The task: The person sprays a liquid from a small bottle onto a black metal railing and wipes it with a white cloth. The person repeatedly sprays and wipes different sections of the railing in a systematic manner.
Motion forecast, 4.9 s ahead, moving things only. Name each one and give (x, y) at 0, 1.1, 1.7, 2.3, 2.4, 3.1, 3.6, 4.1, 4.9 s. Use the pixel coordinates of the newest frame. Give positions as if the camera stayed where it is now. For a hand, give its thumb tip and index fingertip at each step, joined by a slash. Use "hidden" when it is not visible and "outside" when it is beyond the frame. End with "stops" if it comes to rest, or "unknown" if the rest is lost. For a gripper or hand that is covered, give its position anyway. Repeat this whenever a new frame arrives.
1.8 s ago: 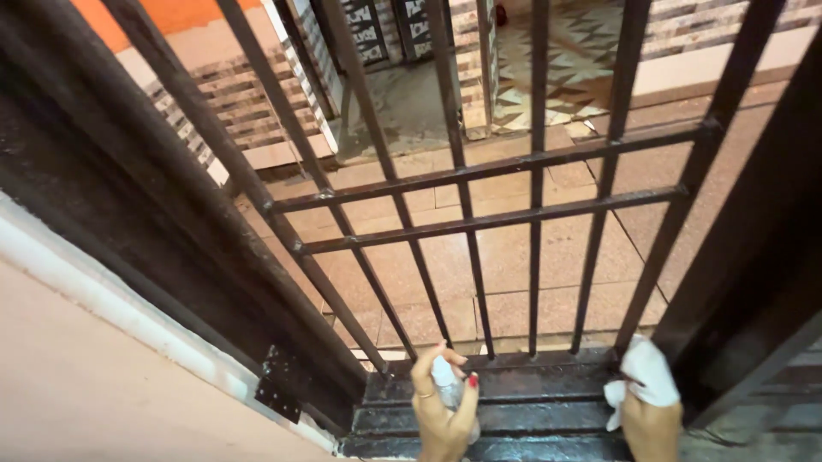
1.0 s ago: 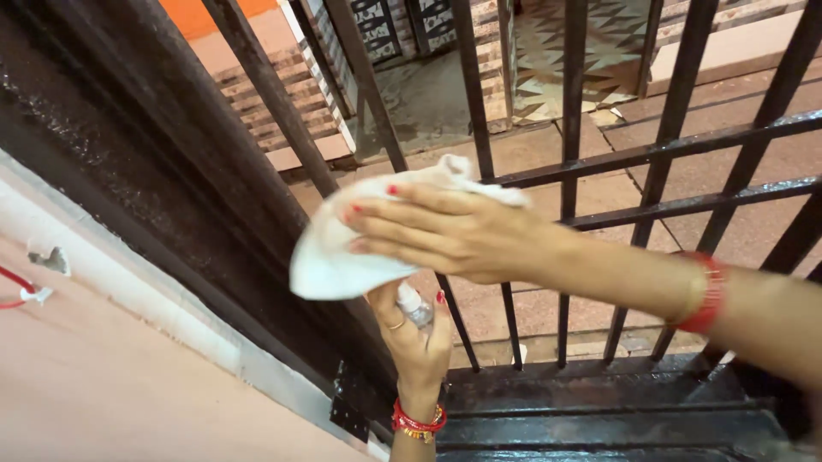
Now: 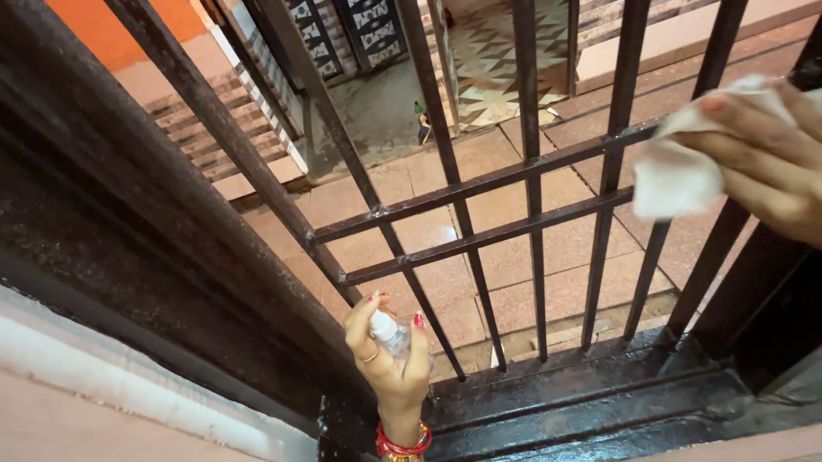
small clear spray bottle: (393, 338) (592, 235) (618, 238) (613, 245) (612, 245) (603, 248) (604, 245) (606, 242) (616, 249)
white cloth: (694, 160) outside (732, 246) (698, 329) (730, 319) (803, 150) (706, 341) (696, 357) (583, 372)
left hand: (415, 320)/(373, 299) (601, 221)/(594, 184) (622, 221)/(620, 187) (619, 229)/(619, 192) (619, 229)/(615, 197) (610, 230)/(608, 198) (608, 232)/(609, 197) (617, 222)/(610, 197) (623, 230)/(620, 196)
right hand: (696, 152)/(681, 143) (767, 117)/(764, 101) (716, 249)/(700, 231) (674, 335)/(685, 311) (707, 324)/(712, 302) (778, 187)/(781, 131) (698, 361)/(685, 315) (693, 385)/(682, 351) (529, 403)/(524, 387)

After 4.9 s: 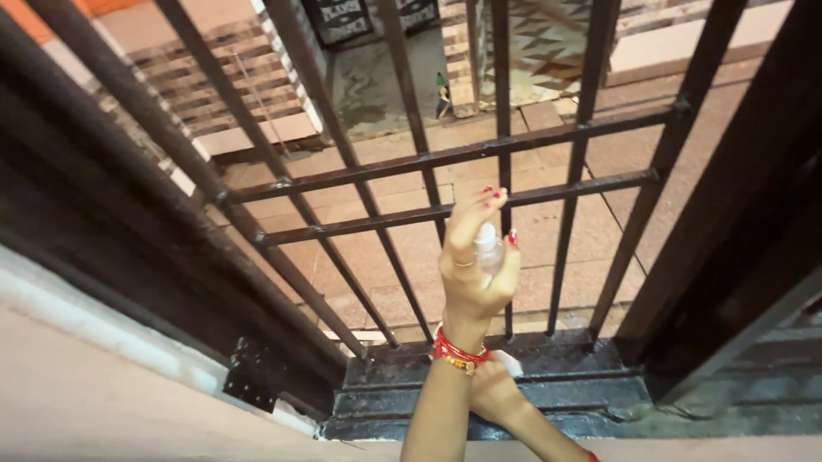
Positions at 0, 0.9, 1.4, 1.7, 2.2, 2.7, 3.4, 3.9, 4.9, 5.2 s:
small clear spray bottle: (488, 252) (421, 387) (394, 382) (361, 376) (356, 371) (358, 382) (395, 382) (415, 379) (514, 397) (522, 399)
white cloth: (506, 364) (476, 364) (377, 214) (508, 216) (513, 224) (372, 205) (573, 181) (559, 237) (563, 346) (580, 352)
left hand: (506, 235)/(488, 204) (441, 378)/(414, 343) (416, 372)/(387, 336) (384, 365)/(352, 330) (380, 362)/(350, 327) (381, 373)/(349, 338) (418, 378)/(394, 339) (439, 378)/(413, 338) (537, 409)/(524, 339) (543, 408)/(532, 340)
right hand: (451, 386)/(451, 371) (489, 382)/(485, 368) (374, 224)/(370, 207) (517, 204)/(490, 198) (512, 241)/(491, 234) (333, 239)/(292, 231) (557, 206)/(544, 191) (567, 259)/(544, 247) (577, 355)/(579, 323) (593, 352)/(595, 333)

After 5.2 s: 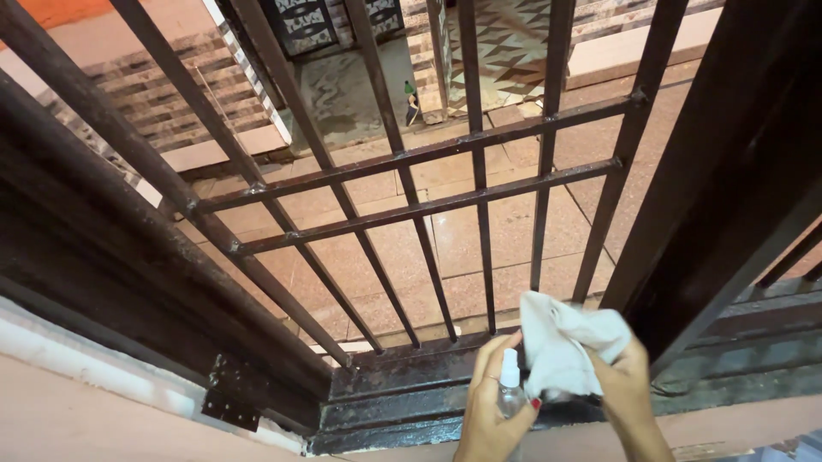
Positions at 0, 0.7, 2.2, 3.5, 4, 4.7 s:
small clear spray bottle: (511, 394) (504, 414) (433, 400) (351, 289) (332, 271) (328, 279)
white cloth: (565, 344) (765, 338) (593, 351) (561, 332) (477, 221) (494, 329)
left hand: (533, 401)/(518, 335) (524, 418)/(508, 358) (459, 397)/(438, 369) (383, 269)/(342, 234) (361, 257)/(316, 219) (357, 265)/(313, 221)
right hand: (578, 343)/(578, 324) (675, 337)/(687, 318) (578, 347)/(586, 331) (544, 330)/(553, 321) (472, 227)/(479, 211) (491, 326)/(503, 311)

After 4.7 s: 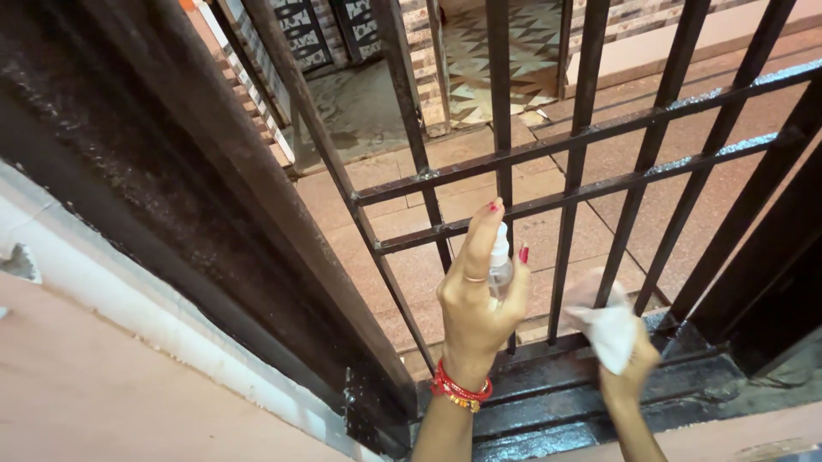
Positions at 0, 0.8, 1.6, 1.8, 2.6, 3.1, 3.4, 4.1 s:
small clear spray bottle: (500, 269) (506, 263) (503, 267) (509, 267) (500, 273) (497, 271) (502, 272) (646, 269)
white cloth: (606, 323) (599, 217) (540, 325) (603, 332) (533, 212) (516, 330) (540, 348) outside
left hand: (519, 256)/(494, 207) (526, 246)/(492, 202) (522, 255)/(489, 208) (527, 258)/(496, 208) (526, 267)/(500, 207) (522, 265)/(497, 206) (528, 267)/(503, 210) (668, 270)/(651, 204)
right hand: (602, 321)/(614, 305) (587, 219)/(575, 215) (548, 326)/(544, 326) (593, 351)/(594, 327) (513, 233)/(510, 226) (510, 337)/(508, 327) (551, 379)/(533, 349) (813, 225)/outside

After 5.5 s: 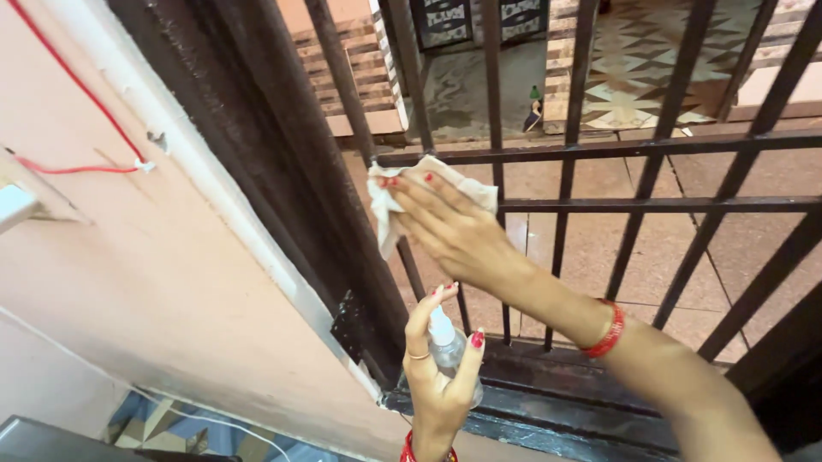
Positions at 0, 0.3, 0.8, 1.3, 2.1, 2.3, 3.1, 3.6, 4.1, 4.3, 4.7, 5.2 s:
small clear spray bottle: (451, 353) (435, 365) (413, 373) (393, 367) (390, 374) (391, 371) (384, 375) (369, 368) (363, 390) (372, 392) (391, 385) (409, 390)
white cloth: (417, 193) (503, 199) (697, 222) (444, 218) (396, 252) (410, 252) (430, 320) (409, 304) (394, 290) (401, 325) (411, 323) (430, 254)
left hand: (478, 337)/(439, 292) (462, 349)/(420, 302) (440, 360)/(406, 316) (418, 358)/(390, 313) (414, 361)/(385, 319) (415, 360)/(386, 317) (406, 364)/(379, 323) (395, 362)/(362, 322) (389, 377)/(352, 340) (397, 380)/(362, 340) (415, 374)/(383, 334) (434, 378)/(403, 336)
right hand: (422, 236)/(402, 198) (506, 219)/(502, 212) (678, 236)/(671, 212) (423, 250)/(424, 232) (402, 270)/(394, 252) (393, 273)/(395, 244) (422, 323)/(431, 308) (401, 313)/(417, 291) (384, 303)/(386, 280) (398, 361)/(395, 337) (430, 358)/(423, 338) (438, 277)/(425, 265)

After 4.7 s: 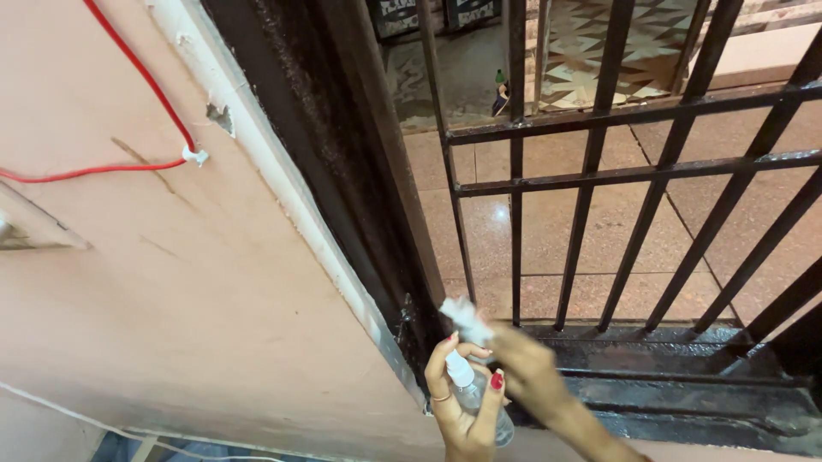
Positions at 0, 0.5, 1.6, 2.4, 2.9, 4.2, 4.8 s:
small clear spray bottle: (474, 394) (496, 397) (544, 260) (536, 220) (530, 221) (532, 236) (616, 230)
white cloth: (466, 321) (483, 242) (609, 187) (814, 145) (572, 213) (559, 323) (706, 282)
left hand: (497, 377)/(453, 337) (521, 379)/(476, 337) (572, 243)/(529, 197) (559, 216)/(538, 171) (560, 221)/(534, 173) (561, 227)/(536, 180) (643, 218)/(629, 164)
right hand: (494, 356)/(484, 336) (495, 267)/(480, 256) (621, 194)/(613, 178) (789, 155)/(783, 134) (589, 230)/(582, 214) (556, 337)/(565, 319) (681, 309)/(688, 285)

